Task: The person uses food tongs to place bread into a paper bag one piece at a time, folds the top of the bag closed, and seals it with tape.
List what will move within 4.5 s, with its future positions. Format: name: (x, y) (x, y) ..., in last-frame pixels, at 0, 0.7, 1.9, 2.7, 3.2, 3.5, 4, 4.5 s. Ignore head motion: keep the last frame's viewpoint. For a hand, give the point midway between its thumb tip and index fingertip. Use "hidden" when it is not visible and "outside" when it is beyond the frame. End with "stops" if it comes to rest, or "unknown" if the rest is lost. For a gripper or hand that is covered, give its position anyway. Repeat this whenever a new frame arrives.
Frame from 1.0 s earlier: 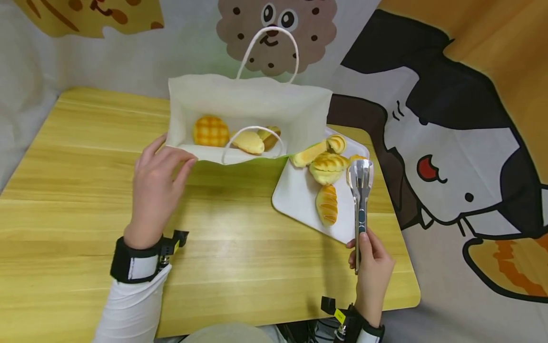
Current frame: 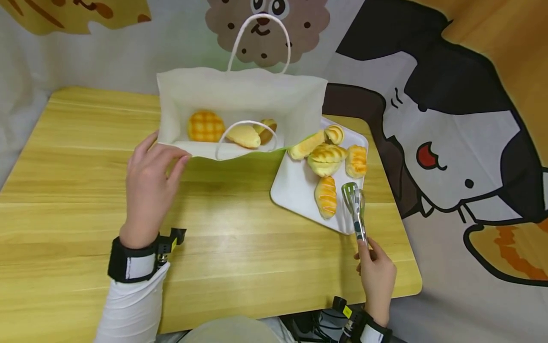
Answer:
metal food tongs: (358, 221) (351, 225) (342, 231) (348, 236) (358, 236) (363, 230) (366, 209) (371, 174)
orange striped bread roll: (325, 196) (325, 196) (325, 196) (329, 197) (339, 193) (345, 184) (352, 154) (353, 100)
right hand: (367, 238) (363, 246) (354, 249) (361, 256) (373, 260) (377, 256) (378, 240) (382, 203)

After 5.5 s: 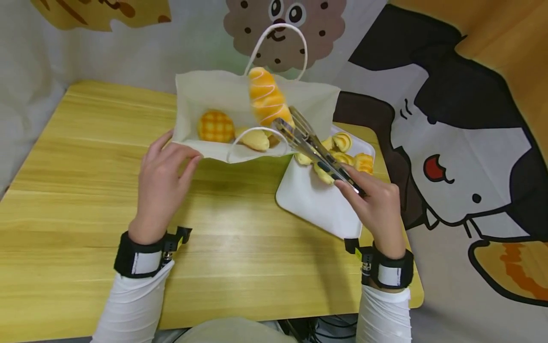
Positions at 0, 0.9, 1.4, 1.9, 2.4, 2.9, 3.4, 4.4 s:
metal food tongs: (317, 152) (288, 145) (270, 143) (272, 143) (279, 145) (287, 149) (308, 162) (341, 195)
orange striped bread roll: (269, 99) (238, 120) (224, 126) (245, 136) stops
right hand: (342, 175) (314, 159) (295, 153) (294, 155) (299, 158) (308, 170) (325, 185) (350, 222)

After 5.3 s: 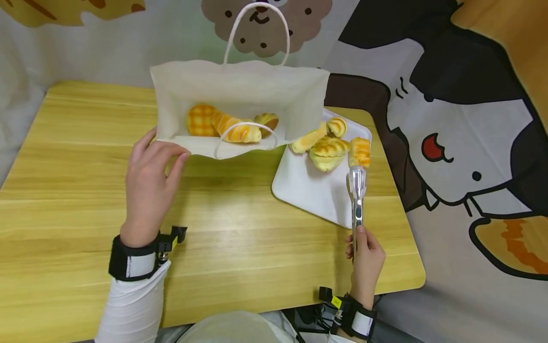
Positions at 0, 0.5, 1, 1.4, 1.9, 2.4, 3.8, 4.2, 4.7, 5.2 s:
metal food tongs: (357, 205) (341, 206) (337, 200) (338, 198) (349, 194) (337, 200) (366, 205) (376, 190) (371, 169) (344, 155)
pale triangular bread: (325, 163) (325, 163) (325, 163) (325, 163) (322, 159) (322, 162) (362, 157) (380, 133) (367, 89) (313, 79)
right hand: (361, 228) (349, 226) (346, 219) (347, 216) (362, 207) (347, 217) (374, 232) (383, 219) (382, 196) (367, 180)

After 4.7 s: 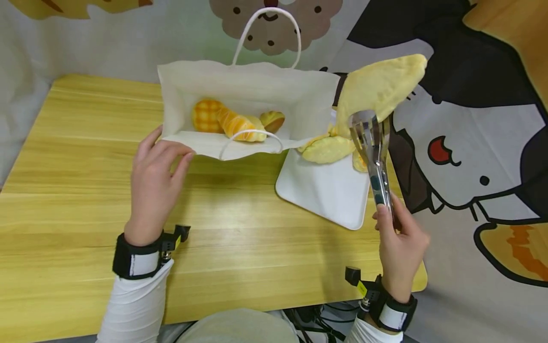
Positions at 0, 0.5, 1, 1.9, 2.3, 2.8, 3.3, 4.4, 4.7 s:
metal food tongs: (378, 171) (351, 157) (335, 150) (311, 143) (306, 141) (302, 138) (301, 137) (302, 141) (307, 143)
pale triangular bread: (377, 91) (322, 81) (290, 85) (266, 106) (265, 108) (264, 113) (255, 126) stops
right hand: (388, 199) (373, 183) (361, 174) (338, 161) (332, 154) (323, 152) (325, 150) (326, 155) (331, 155)

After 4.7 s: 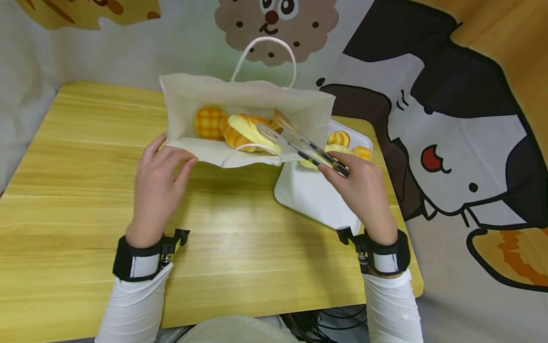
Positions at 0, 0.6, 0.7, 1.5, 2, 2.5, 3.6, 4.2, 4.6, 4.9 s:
metal food tongs: (304, 148) (337, 151) (340, 152) (357, 184) (340, 193) (327, 201) (317, 195) (317, 191) stops
right hand: (327, 160) (355, 176) (358, 178) (366, 210) (351, 216) (336, 220) (326, 209) (326, 206) (329, 204) (332, 200)

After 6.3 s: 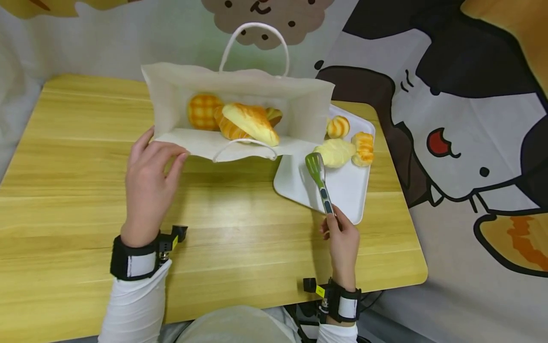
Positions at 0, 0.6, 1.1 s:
metal food tongs: (323, 191) (339, 187) (361, 175)
oval ridged golden bread: (334, 152) (357, 141) (394, 114)
right hand: (334, 209) (351, 208) (371, 202)

